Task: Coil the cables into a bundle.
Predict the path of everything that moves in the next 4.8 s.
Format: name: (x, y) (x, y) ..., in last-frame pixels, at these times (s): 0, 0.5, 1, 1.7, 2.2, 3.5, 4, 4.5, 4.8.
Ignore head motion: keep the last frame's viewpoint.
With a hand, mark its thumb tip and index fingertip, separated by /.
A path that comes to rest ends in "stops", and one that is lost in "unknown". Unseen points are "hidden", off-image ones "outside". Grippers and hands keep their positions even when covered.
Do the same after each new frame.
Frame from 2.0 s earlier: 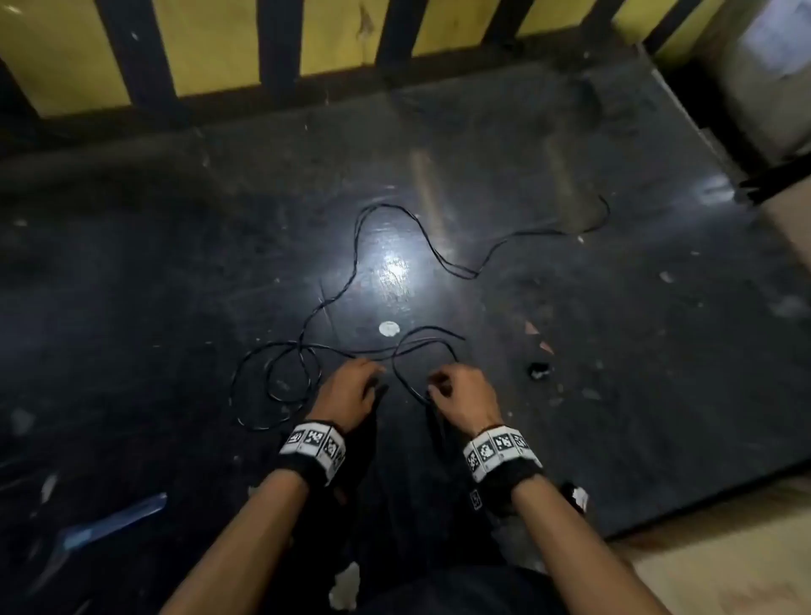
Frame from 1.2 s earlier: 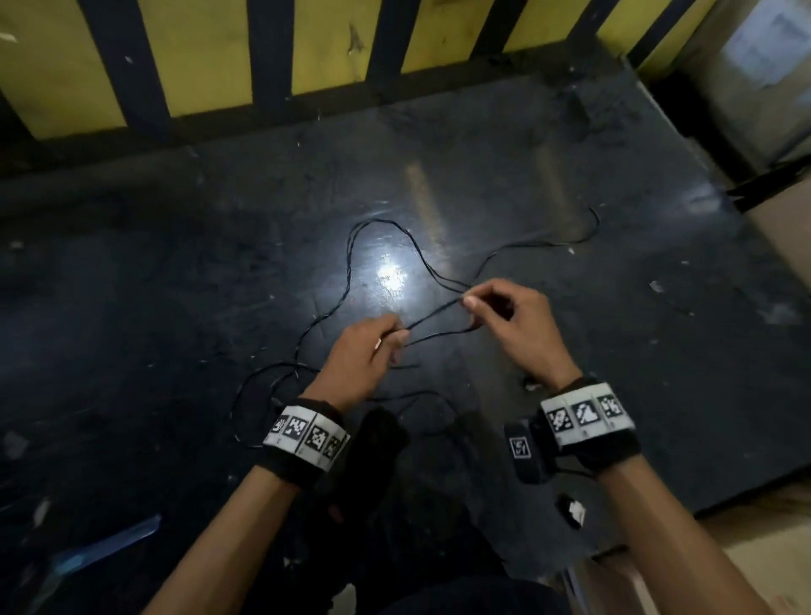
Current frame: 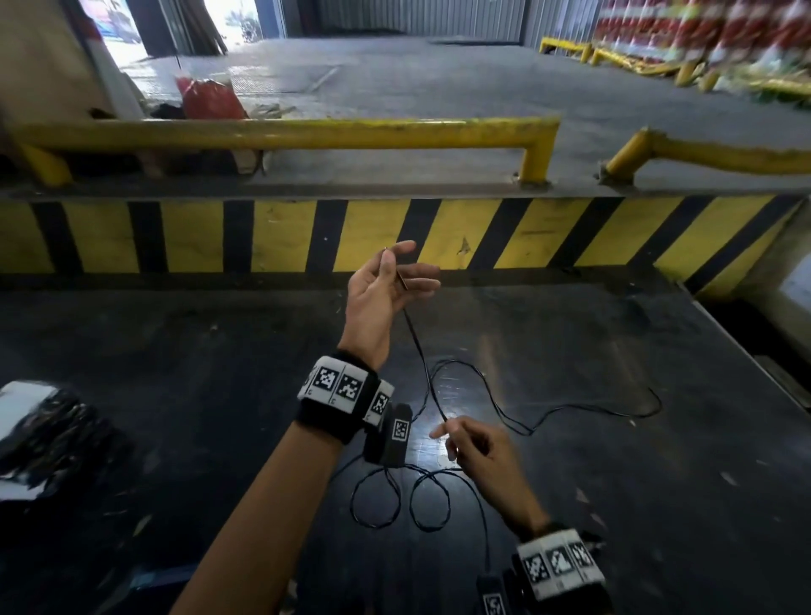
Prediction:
long black cable: (435, 399) (432, 412) (433, 415) (480, 390) (463, 390) (462, 357) (451, 315) (428, 274) (414, 280)
left hand: (386, 255)/(412, 251) (398, 279)/(413, 265) (432, 303)/(451, 296) (477, 294)/(514, 282) (456, 276)/(473, 267) (465, 315)/(487, 305) (434, 256)/(475, 233) (408, 224)/(426, 208) (416, 244)/(426, 222)
right hand: (450, 421)/(433, 439) (478, 409)/(460, 420) (502, 346)/(496, 348) (491, 295)/(477, 304) (477, 380)/(479, 406) (492, 290)/(493, 300) (500, 287)/(459, 317) (464, 332)/(455, 360) (474, 314)/(473, 349)

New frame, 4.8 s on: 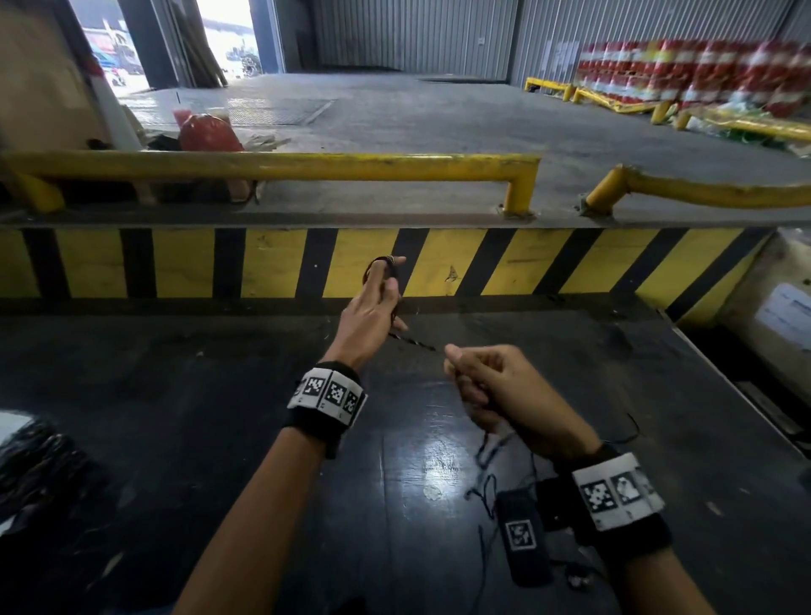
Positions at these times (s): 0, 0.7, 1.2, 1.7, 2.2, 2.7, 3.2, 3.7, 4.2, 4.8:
long black cable: (395, 311) (414, 300) (370, 281) (443, 330) (397, 237) (432, 336) (385, 217) (404, 319) (432, 331) (378, 322)
left hand: (396, 277)/(406, 257) (394, 257)/(429, 240) (364, 244)/(376, 228) (441, 299)/(473, 282) (379, 207)/(389, 182) (435, 312)/(465, 294) (355, 192)/(383, 163) (414, 306)/(428, 282) (422, 292)/(458, 286) (382, 293)/(390, 278)
right hand: (447, 348)/(447, 382) (435, 307)/(425, 342) (457, 353)/(440, 364) (451, 256)/(455, 292) (416, 384)/(424, 420) (472, 220)/(473, 252) (434, 343)/(434, 375) (467, 287)/(461, 316) (449, 288)/(437, 309) (419, 374)/(433, 404)

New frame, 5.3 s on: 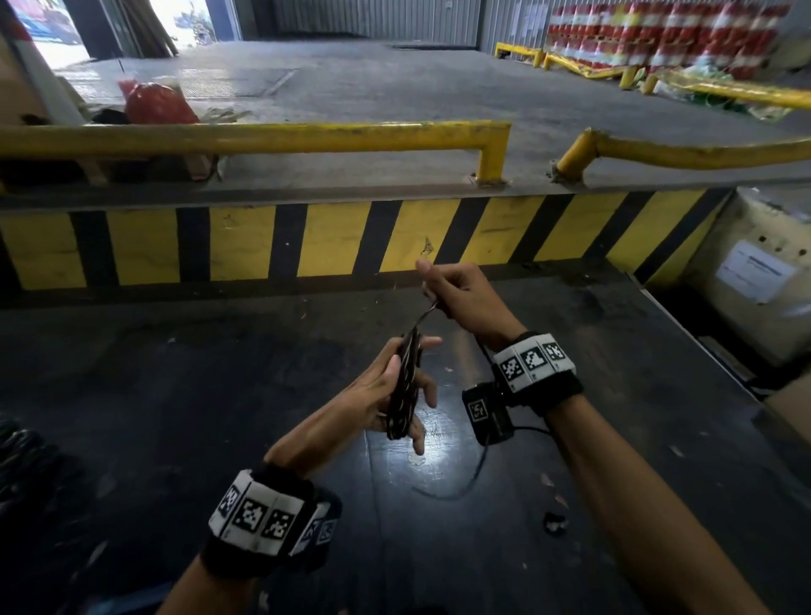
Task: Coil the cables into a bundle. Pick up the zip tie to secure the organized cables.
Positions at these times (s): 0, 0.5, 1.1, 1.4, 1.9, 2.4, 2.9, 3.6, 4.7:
long black cable: (405, 384) (336, 252) (410, 373) (393, 350) (387, 342) (422, 352) (451, 400) (487, 461) (460, 568)
left hand: (419, 354)/(437, 340) (316, 226)/(335, 210) (417, 341)/(445, 344) (373, 316)/(430, 311) (356, 304)/(417, 301) (383, 325)/(420, 344) (428, 348)/(434, 383) (470, 416)/(472, 420) (462, 542)/(461, 538)
right hand: (417, 264)/(446, 308) (380, 374)/(388, 410) (453, 285)/(449, 298) (436, 311)/(424, 314) (436, 333)/(416, 334) (458, 340)/(451, 320) (473, 370)/(461, 357) (499, 432)/(492, 415) (593, 605)/(591, 599)

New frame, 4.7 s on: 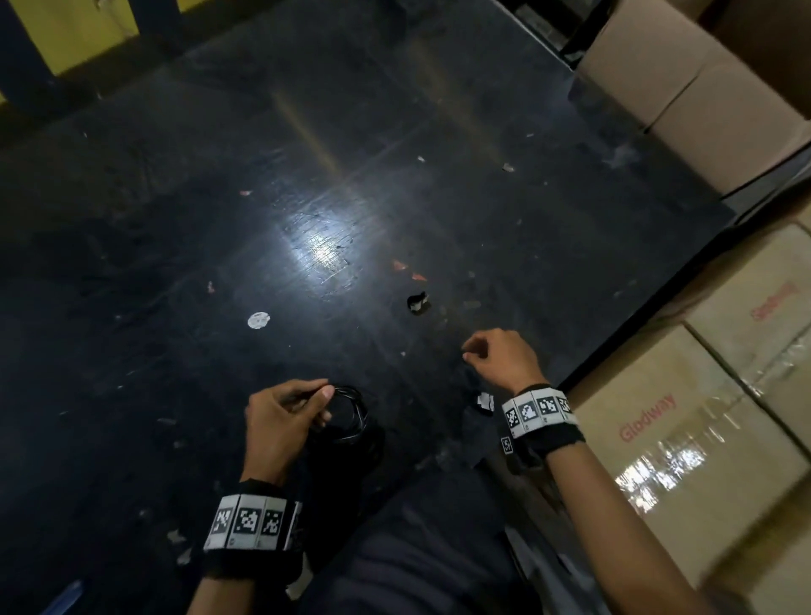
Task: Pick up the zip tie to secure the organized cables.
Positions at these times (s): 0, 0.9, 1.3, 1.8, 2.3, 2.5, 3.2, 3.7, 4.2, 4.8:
long black cable: (336, 413) (316, 414) (311, 430) (297, 443) (304, 452) (306, 447) (312, 459) (306, 456) (308, 467) (307, 467)
black cable tie strap with white label: (483, 402) (424, 338) (323, 355) (293, 390) (299, 404) (302, 414) (298, 420) (292, 414) (308, 425) (295, 425)
left hand: (327, 392)/(327, 386) (303, 393)/(304, 385) (285, 403)/(287, 389) (271, 414)/(275, 398) (279, 421)/(283, 410) (280, 418)/(286, 408) (285, 414)/(299, 402) (296, 418)/(288, 404) (309, 434)/(300, 425) (283, 411)/(289, 425)
right hand: (464, 356)/(462, 351) (409, 344)/(418, 349) (327, 351)/(339, 348) (293, 385)/(300, 389) (307, 379)/(308, 405) (326, 416)/(298, 397) (298, 402)/(306, 394) (299, 395)/(301, 393) (309, 401)/(313, 406) (304, 404)/(308, 403)

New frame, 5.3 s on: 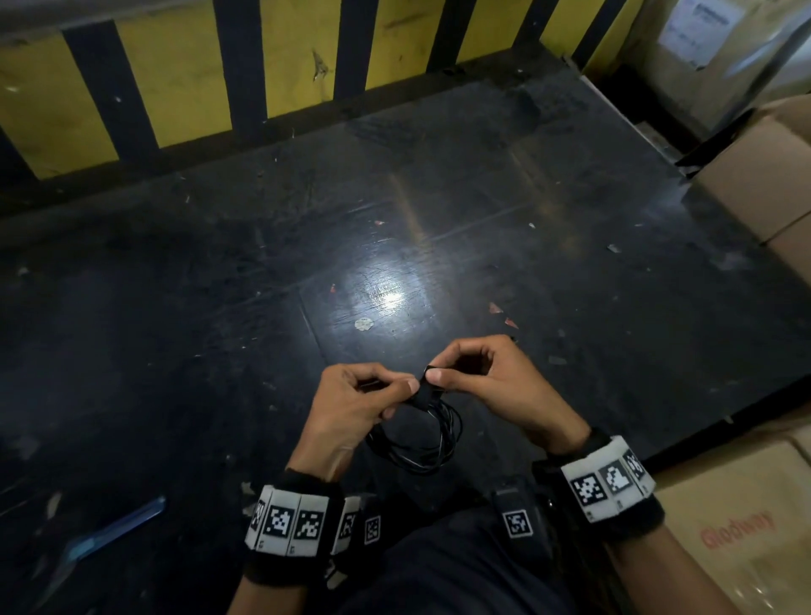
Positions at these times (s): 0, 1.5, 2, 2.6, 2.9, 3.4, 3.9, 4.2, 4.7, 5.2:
long black cable: (416, 432) (436, 305) (453, 380) (409, 401) (404, 403) (404, 395) (425, 405) (431, 407) (436, 412) (437, 411)
black cable tie strap with white label: (426, 391) (405, 338) (453, 422) (399, 429) (398, 431) (403, 427) (424, 444) (430, 445) (435, 448) (438, 448)
black cable tie strap: (507, 341) (507, 341) (507, 341) (507, 341) (504, 338) (482, 334) (456, 331) (432, 343) (437, 363) (439, 372)
left hand: (413, 381)/(413, 382) (352, 317)/(408, 307) (433, 370)/(438, 345) (391, 387)/(399, 378) (387, 391)/(393, 378) (381, 385)/(386, 369) (400, 388)/(413, 372) (402, 386)/(406, 374) (409, 391)/(394, 403) (411, 387)/(395, 398)
right hand: (432, 379)/(432, 377) (458, 290)/(455, 267) (451, 357)/(452, 346) (520, 352)/(519, 338) (501, 341)/(508, 335) (489, 339)/(485, 341) (442, 342)/(453, 322) (421, 354)/(429, 343) (439, 361)/(430, 344) (450, 407)/(430, 355)

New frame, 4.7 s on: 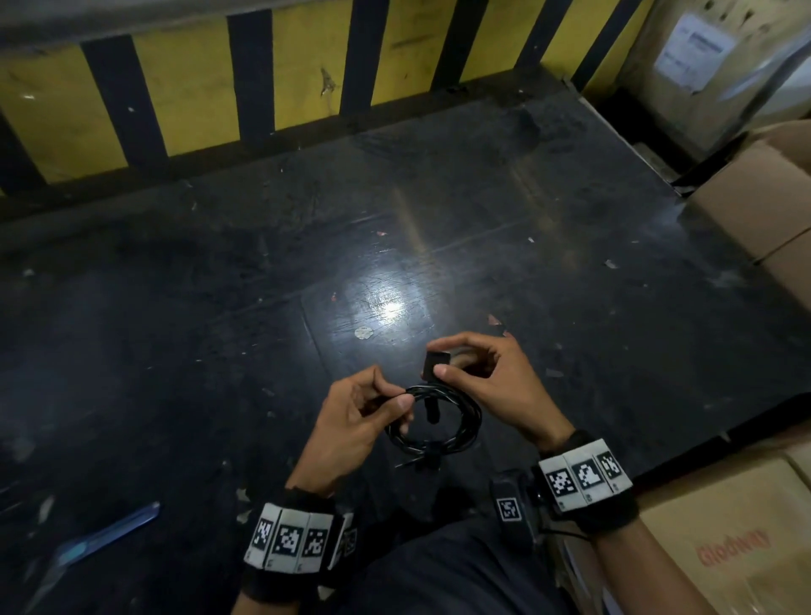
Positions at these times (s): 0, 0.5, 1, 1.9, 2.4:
long black cable: (433, 420) (434, 419) (443, 415) (381, 349) (360, 333)
black cable tie strap with white label: (432, 455) (435, 455) (446, 458) (353, 359) (335, 338)
black cable tie strap: (436, 370) (437, 380) (445, 372) (408, 341) (383, 325)
left hand: (408, 398)/(393, 410) (409, 394)/(394, 404) (416, 389)/(405, 398) (347, 358)/(344, 379) (337, 340)/(329, 351)
right hand: (438, 369)/(429, 352) (447, 414)/(429, 363) (437, 370)/(437, 368) (413, 340)/(408, 334) (382, 332)/(387, 318)

